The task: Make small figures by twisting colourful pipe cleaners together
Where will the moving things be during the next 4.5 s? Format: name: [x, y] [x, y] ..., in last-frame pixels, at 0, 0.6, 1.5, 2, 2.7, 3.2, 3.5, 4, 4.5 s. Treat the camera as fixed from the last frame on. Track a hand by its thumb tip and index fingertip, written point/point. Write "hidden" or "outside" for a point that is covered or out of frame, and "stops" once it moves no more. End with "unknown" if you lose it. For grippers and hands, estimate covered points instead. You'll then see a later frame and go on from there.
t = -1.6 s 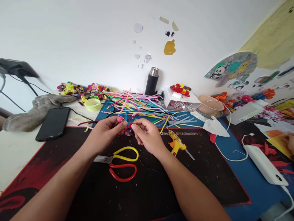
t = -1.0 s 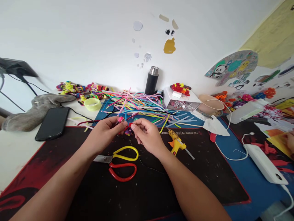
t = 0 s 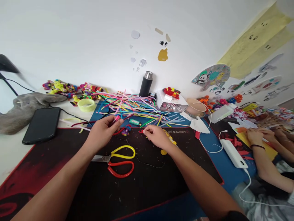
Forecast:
pink lighter: [117, 118] [115, 117] [117, 117] [117, 117] [119, 127] [116, 126] [119, 119] [120, 120] [117, 118]
red ribbon strip: [118, 132] [118, 132] [118, 132] [118, 132] [114, 131] [119, 126] [122, 119] [126, 123] [126, 125]
left hand: [125, 120]/[119, 128] [123, 119]/[116, 127] [124, 119]/[117, 127] [124, 119]/[119, 126] [123, 130]/[120, 130] [120, 129]/[115, 131] [128, 123]/[122, 127] [129, 123]/[123, 127] [126, 123]/[121, 126]
right hand: [144, 131]/[145, 134] [142, 130]/[142, 134] [147, 129]/[146, 129] [147, 123]/[151, 127] [141, 111]/[145, 121] [145, 113]/[147, 121] [135, 120]/[136, 125] [124, 131]/[127, 136] [126, 129]/[128, 134]

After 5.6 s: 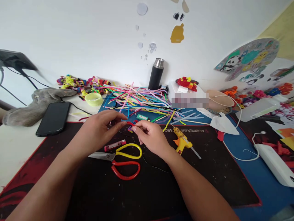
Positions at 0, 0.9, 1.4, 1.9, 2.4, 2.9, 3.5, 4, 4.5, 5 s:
red ribbon strip: [130, 123] [131, 125] [133, 124] [131, 126] [130, 127] [136, 135] [136, 135] [132, 128] [131, 128] [134, 137]
left hand: [127, 123]/[127, 123] [129, 124]/[128, 128] [130, 121]/[128, 125] [132, 123]/[129, 127] [131, 127]/[126, 130] [136, 122]/[132, 124] [133, 123]/[129, 126] [133, 125]/[129, 129] [132, 129]/[127, 132] [138, 124]/[127, 129]
right hand: [133, 127]/[133, 132] [132, 128]/[132, 134] [131, 128]/[131, 135] [133, 129]/[135, 138] [131, 131]/[131, 134] [133, 126]/[132, 130] [134, 127]/[134, 132] [132, 130]/[132, 134] stops

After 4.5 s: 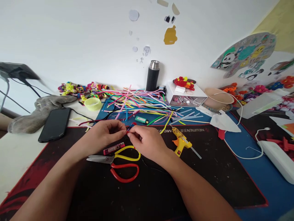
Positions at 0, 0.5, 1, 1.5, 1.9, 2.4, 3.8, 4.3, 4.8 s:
red ribbon strip: [128, 131] [131, 139] [133, 138] [133, 139] [133, 139] [133, 138] [130, 130] stops
left hand: [129, 131]/[125, 135] [133, 126]/[124, 132] [130, 126]/[129, 125] [129, 128]/[132, 127] [128, 127]/[131, 128] [128, 127]/[131, 127] [129, 130]/[131, 130] stops
right hand: [129, 134]/[129, 137] [129, 130]/[129, 135] [128, 128]/[130, 133] [128, 129]/[130, 135] [128, 130]/[129, 135] [129, 129]/[130, 134] [129, 132]/[132, 137] stops

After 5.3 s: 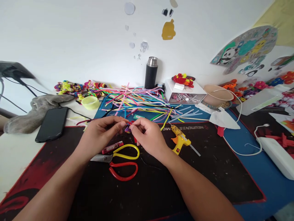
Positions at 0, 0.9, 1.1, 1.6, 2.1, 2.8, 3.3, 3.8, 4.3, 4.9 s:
red ribbon strip: [133, 136] [127, 128] [127, 129] [129, 138] [129, 136] [130, 138] [132, 137] [131, 137] [129, 137] [128, 134]
left hand: [126, 124]/[127, 124] [127, 127]/[126, 129] [127, 129]/[126, 131] [131, 123]/[127, 127] [129, 121]/[125, 126] [129, 124]/[126, 129] [129, 127]/[130, 126] [126, 126]/[129, 127] [128, 126]/[129, 126] [125, 124]/[127, 124]

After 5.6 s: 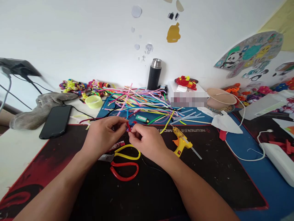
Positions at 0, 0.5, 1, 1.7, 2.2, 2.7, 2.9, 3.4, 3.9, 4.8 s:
red ribbon strip: [129, 128] [127, 127] [125, 126] [128, 128] [121, 123] [130, 132] [131, 135] [131, 131] [131, 135] [128, 128]
left hand: [126, 124]/[127, 124] [125, 123]/[126, 122] [120, 120]/[123, 119] [127, 124]/[128, 124] [116, 116]/[117, 115] [125, 123]/[127, 123] [127, 124]/[129, 124] [125, 122]/[127, 122] [126, 124]/[129, 125] [126, 124]/[128, 126]
right hand: [130, 134]/[134, 139] [128, 136]/[132, 141] [122, 135]/[127, 129] [128, 133]/[130, 141] [124, 138]/[124, 142] [128, 127]/[129, 134] [125, 129]/[130, 136] [128, 125]/[131, 132] [126, 128]/[131, 136] [127, 132]/[130, 136]

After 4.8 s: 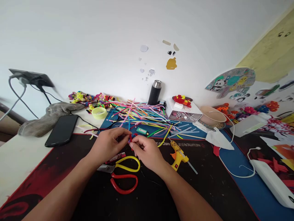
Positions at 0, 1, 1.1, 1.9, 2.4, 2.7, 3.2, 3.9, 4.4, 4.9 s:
pink lighter: [118, 157] [118, 157] [118, 157] [121, 155] [125, 127] [125, 126] [125, 130] [128, 136] stops
left hand: [130, 136]/[131, 138] [123, 130]/[125, 125] [122, 131]/[122, 131] [121, 156]/[116, 157] [128, 129]/[126, 129] [130, 129]/[127, 133] [129, 128]/[127, 140] [131, 130]/[126, 144] [130, 130]/[125, 144] [132, 132]/[128, 144]
right hand: [129, 144]/[131, 147] [133, 137]/[135, 143] [134, 136]/[136, 142] [135, 135]/[137, 142] [134, 136]/[137, 142] [134, 136]/[136, 142] [134, 136]/[136, 142] [133, 137]/[134, 144] [133, 137]/[134, 144] [132, 138]/[132, 145]

